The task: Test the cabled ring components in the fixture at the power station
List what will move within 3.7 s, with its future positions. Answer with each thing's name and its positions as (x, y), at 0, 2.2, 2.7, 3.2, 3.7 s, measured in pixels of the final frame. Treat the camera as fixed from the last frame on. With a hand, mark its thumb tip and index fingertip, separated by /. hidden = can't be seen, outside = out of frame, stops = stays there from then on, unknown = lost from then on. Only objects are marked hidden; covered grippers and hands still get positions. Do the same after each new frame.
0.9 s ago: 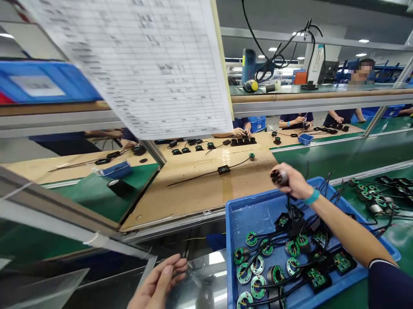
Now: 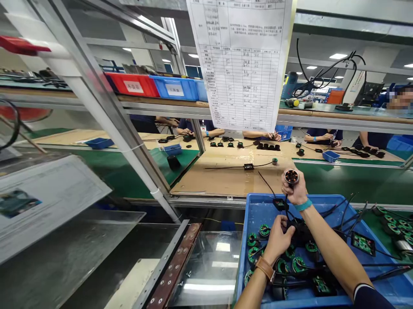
green ring component with black cable and box: (292, 179) outside hidden outside outside
right hand: (294, 169)/(287, 175) outside unknown

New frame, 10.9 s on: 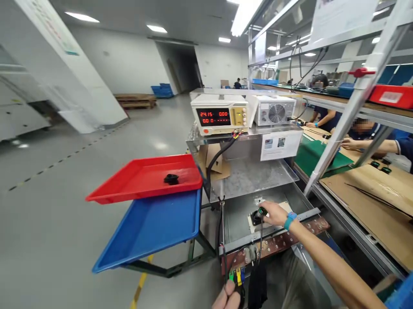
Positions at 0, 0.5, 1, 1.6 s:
green ring component with black cable and box: (261, 213) (257, 218) (254, 216) (249, 218)
right hand: (268, 218)/(261, 209) (263, 214)/(252, 216) (261, 216)/(257, 211) (234, 277)/(237, 284)

